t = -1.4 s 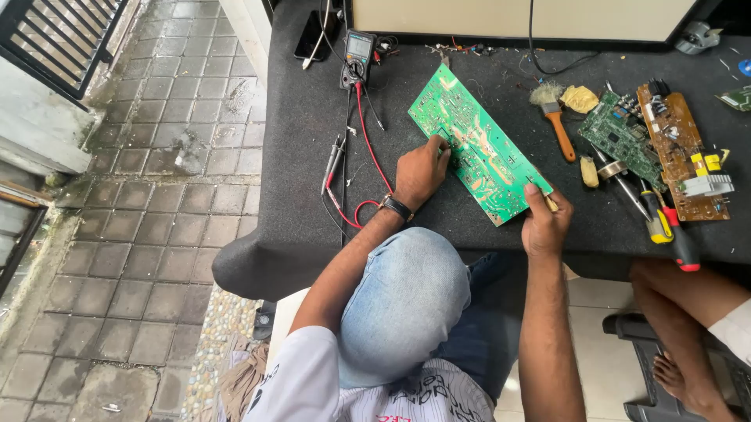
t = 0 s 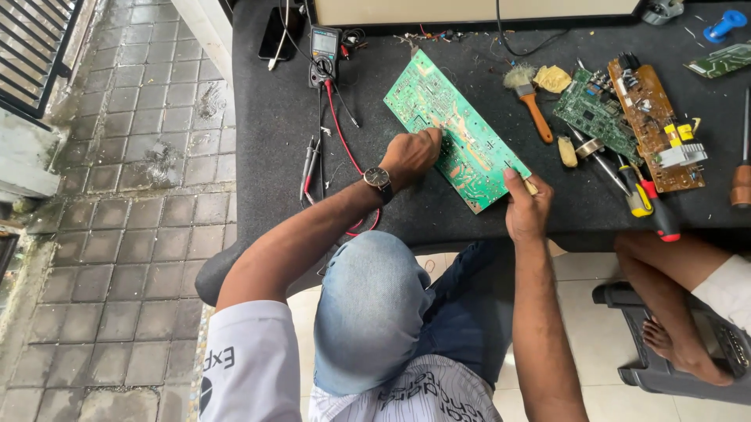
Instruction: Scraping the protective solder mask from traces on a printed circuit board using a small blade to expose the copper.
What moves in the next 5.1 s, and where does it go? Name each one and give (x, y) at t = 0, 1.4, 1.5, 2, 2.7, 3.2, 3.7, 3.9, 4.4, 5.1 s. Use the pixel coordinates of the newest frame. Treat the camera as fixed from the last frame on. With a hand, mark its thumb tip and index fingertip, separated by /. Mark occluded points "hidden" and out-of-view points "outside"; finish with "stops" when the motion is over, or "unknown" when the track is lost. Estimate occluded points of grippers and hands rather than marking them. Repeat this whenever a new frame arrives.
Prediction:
small blade with yellow taped handle: (529, 186) (534, 183) (533, 181) (530, 187) (527, 174) (532, 173) (546, 166) (546, 166) (556, 119) (542, 98)
left hand: (427, 149)/(426, 141) (387, 236)/(402, 273) (373, 245)/(388, 281) (208, 103)/(214, 120) (258, 93)/(248, 113) (256, 94)/(249, 115) (260, 90)/(260, 107) (260, 92)/(253, 111) (263, 96)/(252, 116) (320, 56)/(299, 39)
right hand: (499, 165)/(505, 158) (515, 170)/(519, 150) (511, 166)/(516, 146) (525, 169)/(528, 155) (525, 170)/(525, 157) (532, 167)/(530, 157) (545, 153)/(530, 154) (550, 153)/(533, 152) (539, 115)/(548, 161) (531, 86)/(517, 97)

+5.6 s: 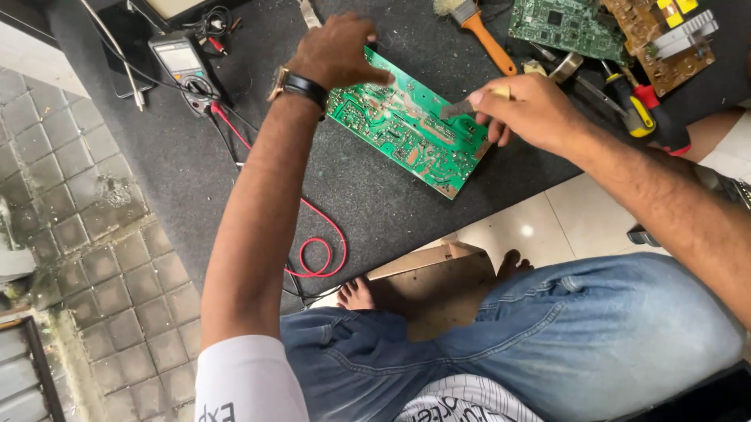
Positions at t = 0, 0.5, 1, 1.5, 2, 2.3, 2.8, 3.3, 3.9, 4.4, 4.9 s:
long green circuit board: (399, 117) (384, 156) (399, 142) (405, 145) (409, 142) (410, 142) (410, 141) (412, 134) (405, 133) (408, 136) (401, 143)
small blade with yellow taped handle: (479, 101) (458, 129) (474, 95) (469, 110) (462, 109) (457, 107) (449, 115) (451, 115) (458, 105) (452, 119) (457, 113)
left hand: (393, 84)/(375, 45) (352, 122)/(336, 133) (355, 145)/(341, 164) (436, 79)/(392, 85) (431, 75)/(392, 92) (433, 74)/(393, 90) (433, 73)/(393, 91) (425, 79)/(391, 81) (423, 75)/(395, 90) (426, 75)/(394, 88) (431, 74)/(393, 89)
right hand: (474, 99)/(472, 116) (467, 127)/(458, 128) (486, 100)/(476, 95) (472, 111)/(485, 113) (461, 108)/(478, 111) (457, 108)/(473, 108) (451, 115)/(466, 115) (453, 119)/(468, 117) (459, 107)/(477, 110) (455, 122)/(468, 120) (459, 116)/(471, 118)

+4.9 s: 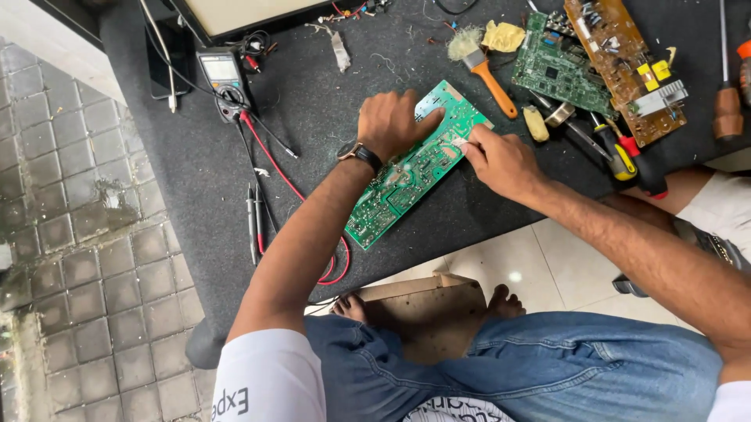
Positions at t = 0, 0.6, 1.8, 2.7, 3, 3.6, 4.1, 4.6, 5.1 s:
small blade with yellow taped handle: (464, 144) (464, 145) (465, 145) (466, 130) (454, 116) (440, 124) (437, 132) (429, 139) (421, 145)
left hand: (445, 107)/(408, 118) (442, 103)/(408, 120) (443, 107)/(404, 116) (429, 101)/(413, 118) (429, 100)/(413, 117) (427, 105)/(413, 118) stops
right hand: (465, 146)/(476, 150) (465, 146)/(474, 150) (468, 147)/(477, 153) (464, 126)/(472, 140) (455, 115)/(468, 121) (444, 121)/(455, 130) (438, 126)/(446, 135) (431, 134)/(437, 141) (427, 145)/(436, 150)

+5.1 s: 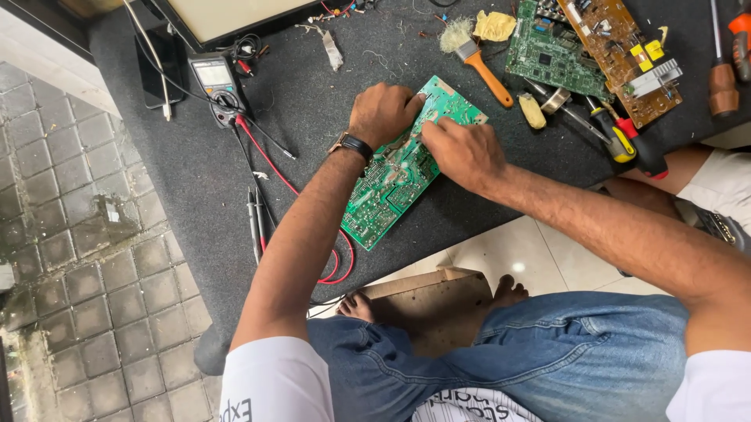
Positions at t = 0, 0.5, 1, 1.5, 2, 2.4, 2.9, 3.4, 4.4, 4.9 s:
long green circuit board: (407, 163) (408, 163) (409, 162) (406, 164) (412, 142) (406, 130) (407, 130) (408, 126) (404, 139) (384, 154)
small blade with yellow taped handle: (421, 137) (418, 140) (418, 134) (449, 108) (463, 92) (449, 103) (440, 96) (438, 93) (445, 107) (462, 127)
left hand: (425, 98)/(410, 111) (425, 96)/(409, 111) (424, 98)/(411, 112) (421, 95)/(410, 112) (403, 67)/(378, 96) (389, 57)/(367, 88) (394, 59)/(394, 101) (393, 58)/(398, 97) (386, 55)/(401, 91) (403, 63)/(402, 94)
right hand: (427, 138)/(436, 142) (422, 136)/(429, 145) (423, 135)/(428, 135) (452, 110)/(466, 110) (465, 85)/(470, 96) (441, 81)/(450, 91) (433, 82)/(442, 92) (433, 82)/(443, 92) (436, 90)/(444, 98) (450, 109)/(455, 115)

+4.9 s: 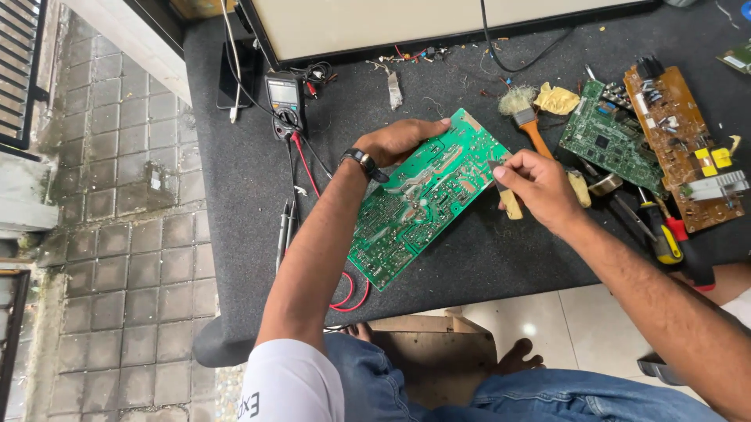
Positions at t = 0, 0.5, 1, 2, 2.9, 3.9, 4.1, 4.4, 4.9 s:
long green circuit board: (422, 199) (466, 158) (430, 117) (459, 147) stops
small blade with yellow taped handle: (505, 190) (533, 96) (566, 110) (475, 186) (467, 181) (464, 180) (464, 184) (468, 176) (470, 177)
left hand: (461, 120)/(453, 147) (410, 140)/(404, 151) (384, 155)/(382, 159) (454, 99)/(428, 115) (451, 122)/(425, 130) stops
right hand: (496, 170)/(500, 176) (538, 74)/(543, 83) (573, 82)/(571, 90) (479, 187)/(489, 189) (466, 182)/(479, 186) (467, 185)/(475, 187) (467, 186)/(474, 190) (473, 179)/(478, 180) (474, 178)/(478, 181)

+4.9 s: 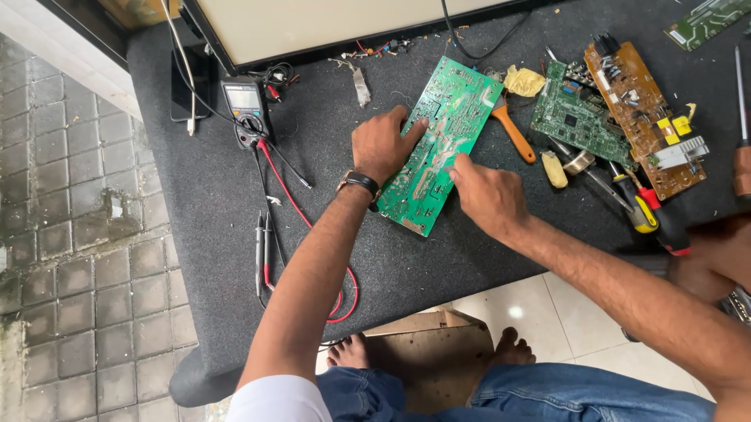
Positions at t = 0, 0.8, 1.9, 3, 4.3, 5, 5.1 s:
long green circuit board: (438, 145) (437, 145) (436, 145) (436, 146) (433, 151) (421, 145) (422, 151)
small blade with yellow taped handle: (452, 172) (443, 186) (446, 178) (445, 181) (465, 160) (492, 135) (490, 136)
left hand: (428, 121)/(403, 130) (429, 122)/(403, 131) (428, 123)/(401, 131) (424, 121)/(400, 131) (427, 126)/(398, 140) (399, 160)/(399, 183) (410, 177)/(395, 201)
right hand: (456, 173)/(460, 176) (446, 189)/(454, 192) (450, 181)/(458, 185) (444, 185)/(454, 178) (467, 164)/(464, 157) (492, 137)/(491, 133) (492, 139)/(491, 134)

